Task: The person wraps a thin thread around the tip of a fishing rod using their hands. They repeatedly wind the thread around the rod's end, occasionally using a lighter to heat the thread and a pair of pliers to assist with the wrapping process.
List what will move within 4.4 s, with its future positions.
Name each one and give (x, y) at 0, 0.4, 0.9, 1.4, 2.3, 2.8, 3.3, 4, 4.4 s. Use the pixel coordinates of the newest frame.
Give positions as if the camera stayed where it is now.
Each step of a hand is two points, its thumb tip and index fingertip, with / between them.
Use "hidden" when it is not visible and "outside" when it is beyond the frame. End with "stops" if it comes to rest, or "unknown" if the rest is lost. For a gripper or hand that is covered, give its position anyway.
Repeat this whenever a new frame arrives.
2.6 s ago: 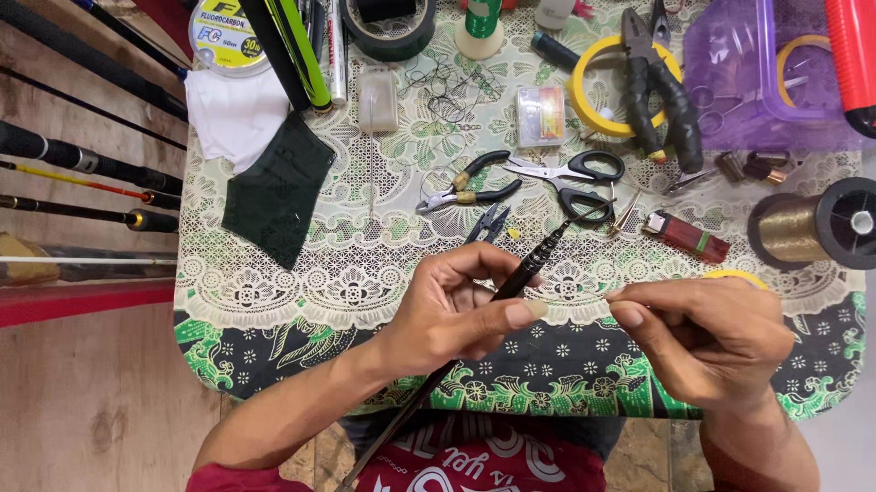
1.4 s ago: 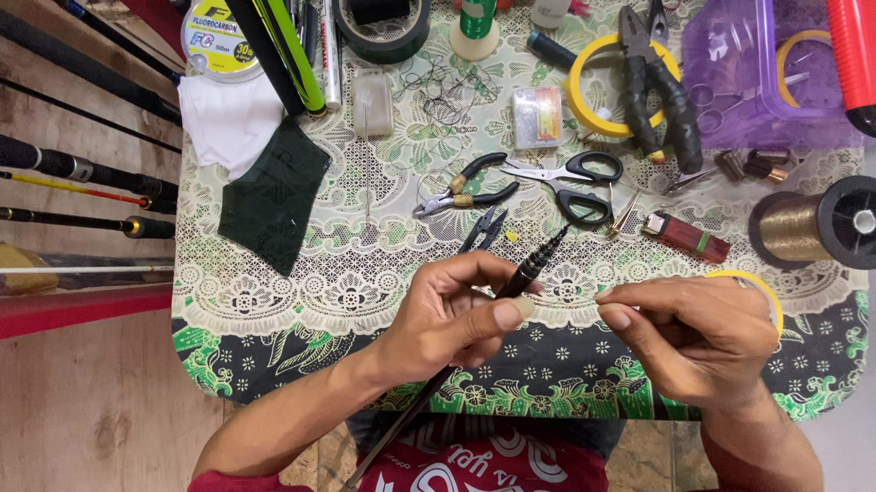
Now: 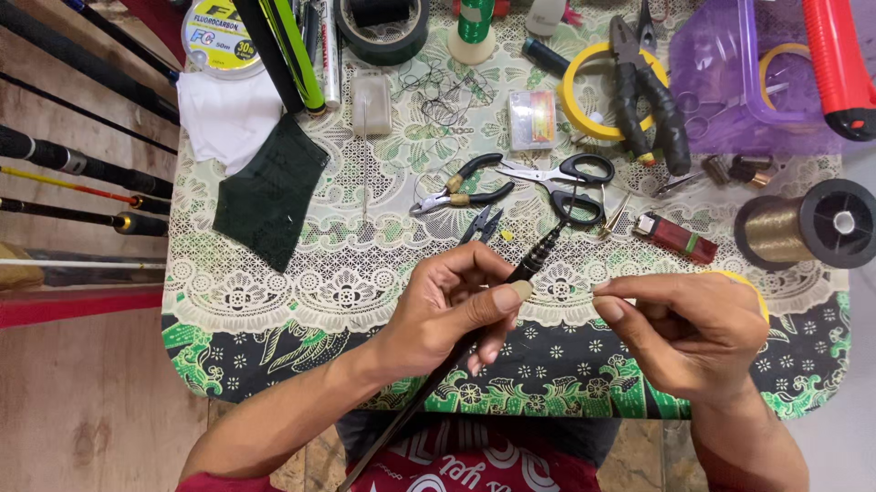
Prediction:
left hand: (514, 300)/(504, 294) (516, 296)/(506, 289) (515, 293)/(520, 300) (523, 307)/(513, 290) (521, 302)/(538, 300) (525, 308)/(509, 291) (518, 293)/(533, 303) stops

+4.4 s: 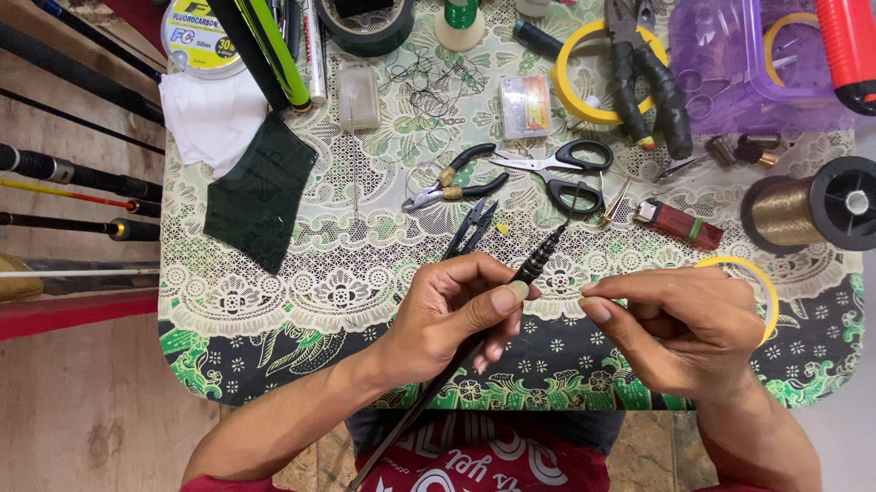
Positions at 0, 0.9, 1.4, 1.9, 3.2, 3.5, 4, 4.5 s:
black telescopic fishing rod: (476, 335) (477, 334) (481, 338) (487, 338) (480, 358) (475, 372) (454, 391) (468, 401)
thin thread: (564, 287) (563, 293) (563, 289) (562, 290) (564, 289) (564, 301) (565, 326) hidden
left hand: (514, 297)/(525, 300) (529, 313)/(506, 288) (524, 312)/(515, 305) (532, 320)/(537, 294) (528, 306)/(538, 279) (526, 320)/(533, 294) (504, 338)/(500, 312) (524, 344)/(523, 318)
right hand: (587, 296)/(596, 286) (588, 303)/(595, 291) (583, 297)/(593, 282) (579, 297)/(588, 283) (586, 294)/(570, 281) (662, 283)/(602, 228) (601, 343)/(603, 328) (575, 309)/(575, 269)

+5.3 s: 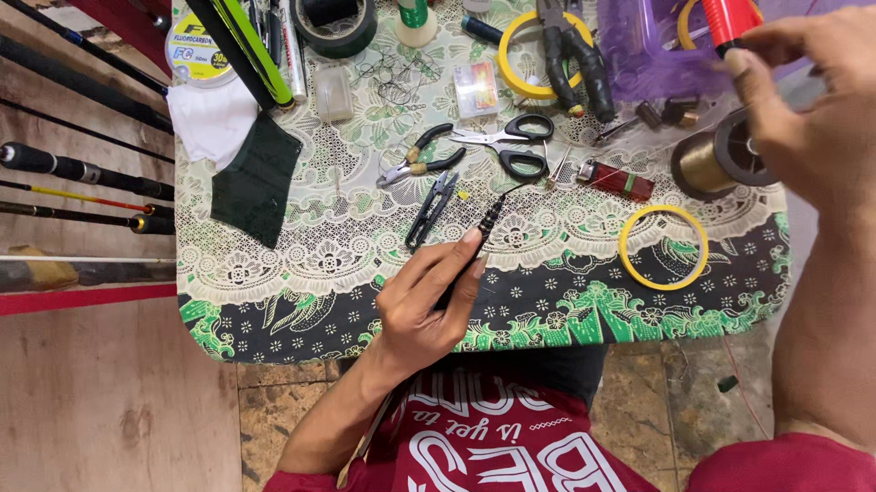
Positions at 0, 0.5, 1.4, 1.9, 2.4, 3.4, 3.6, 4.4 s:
black telescopic fishing rod: (439, 305) (436, 306) (353, 316) (372, 308) (365, 296) (327, 289) (326, 288) (362, 307)
left hand: (479, 264)/(472, 240) (478, 258)/(477, 235) (399, 254)/(379, 230) (418, 255)/(405, 230) (408, 242)/(393, 219) (360, 231)/(336, 209) (360, 229)/(335, 206) (406, 255)/(387, 230)

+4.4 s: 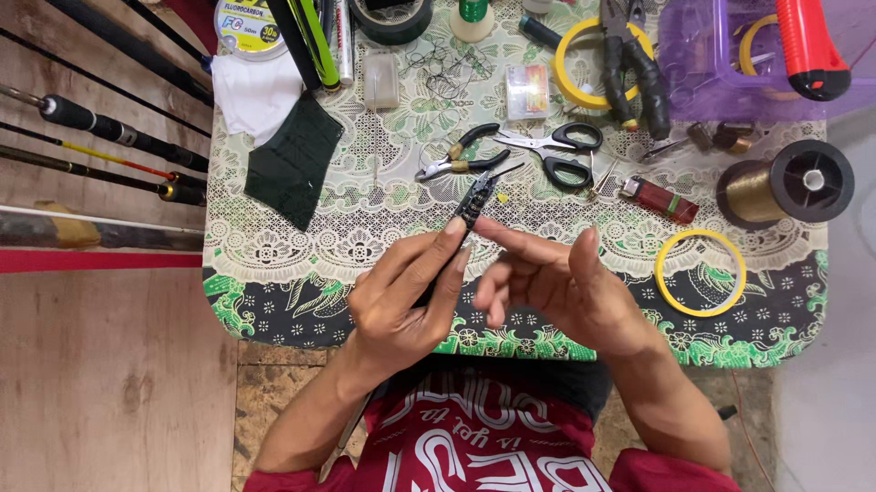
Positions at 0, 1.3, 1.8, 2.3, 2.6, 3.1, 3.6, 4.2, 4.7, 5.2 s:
black telescopic fishing rod: (418, 303) (421, 301) (435, 308) (443, 312) (448, 313) (449, 313) (445, 314) (448, 311) stops
thin thread: hidden hidden hidden (511, 241) (517, 235) (524, 240) (529, 255) (542, 257) stops
left hand: (464, 255)/(455, 229) (463, 248)/(466, 226) (483, 255)/(485, 231) (490, 258)/(496, 236) (494, 259)/(502, 236) (498, 259)/(507, 241) (497, 266)/(502, 241) (489, 278)/(493, 236) (510, 289)/(503, 235) (497, 278)/(504, 268)
right hand: (593, 235)/(477, 222) (556, 270)/(466, 277) (612, 263)/(496, 222) (551, 241)/(515, 220) (535, 227)/(521, 218) (552, 229)/(538, 223) (559, 262)/(572, 211) (586, 269)/(599, 188) stops

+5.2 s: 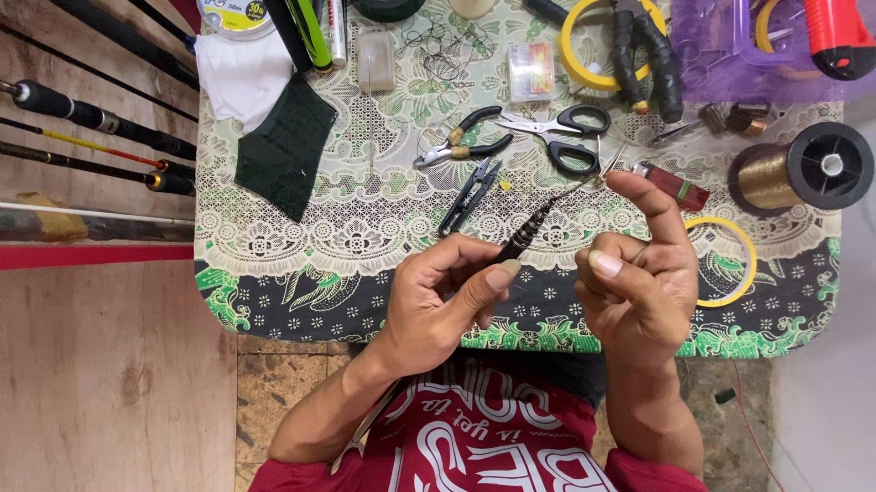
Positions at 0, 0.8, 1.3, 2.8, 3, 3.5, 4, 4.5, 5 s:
black telescopic fishing rod: (457, 307) (460, 309) (462, 308) (476, 326) (478, 328) (479, 326) (454, 312) (434, 310) (441, 303)
thin thread: (556, 253) (558, 259) (561, 258) (562, 266) (562, 265) (563, 265) (553, 257) (548, 244) (555, 227)
left hand: (502, 274)/(509, 263) (512, 283)/(508, 266) (518, 284)/(510, 255) (531, 292)/(519, 245) (538, 290)/(537, 249) (535, 281)/(544, 252) (504, 266)/(507, 236) (484, 255)/(484, 221) (490, 257)/(483, 226)
right hand: (601, 265)/(618, 176) (597, 271)/(619, 181) (604, 273)/(623, 181) (595, 274)/(609, 182) (592, 273)/(606, 181) (590, 273)/(604, 182) (590, 273)/(594, 203) (589, 266)/(573, 236) (626, 314)/(621, 303)

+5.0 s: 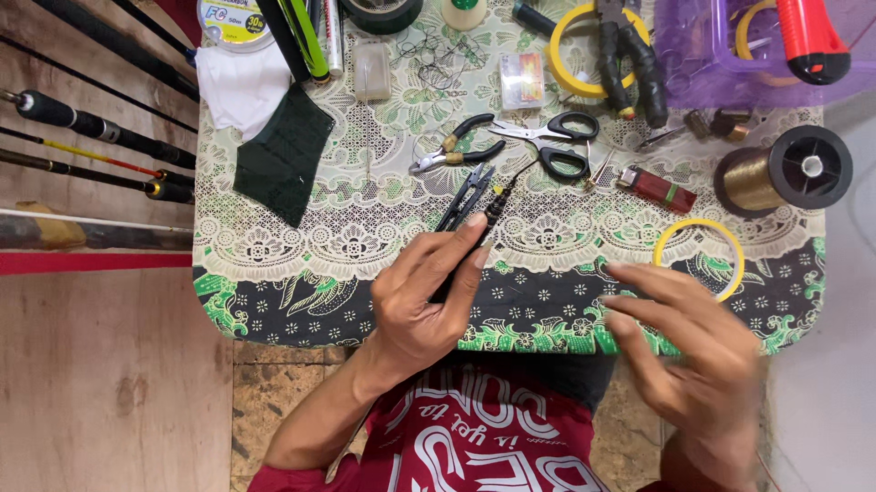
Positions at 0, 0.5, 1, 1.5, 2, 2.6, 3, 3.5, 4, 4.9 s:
black telescopic fishing rod: (435, 301) (458, 310) (468, 312) (463, 307) (439, 301) (421, 312) (438, 314) (441, 309) (444, 310) (450, 311)
thin thread: (544, 226) (550, 208) (557, 187) (566, 252) (574, 260) (532, 251) (505, 245) (523, 270) (536, 265) (536, 263)
left hand: (482, 256)/(475, 225) (505, 261)/(502, 232) (515, 266)/(515, 238) (509, 258)/(510, 231) (482, 255)/(476, 230) (465, 260)/(455, 234) (483, 270)/(477, 237) (488, 267)/(485, 239) (493, 269)/(488, 240) (493, 279)/(497, 240)
right hand: (614, 309)/(610, 299) (584, 221)/(588, 160) (574, 175)/(580, 174) (604, 275)/(602, 270) (639, 289)/(634, 291) (606, 212)/(614, 165) (536, 267)/(518, 240) (554, 298)/(548, 286) (566, 289)/(564, 284) (567, 280)/(565, 269)

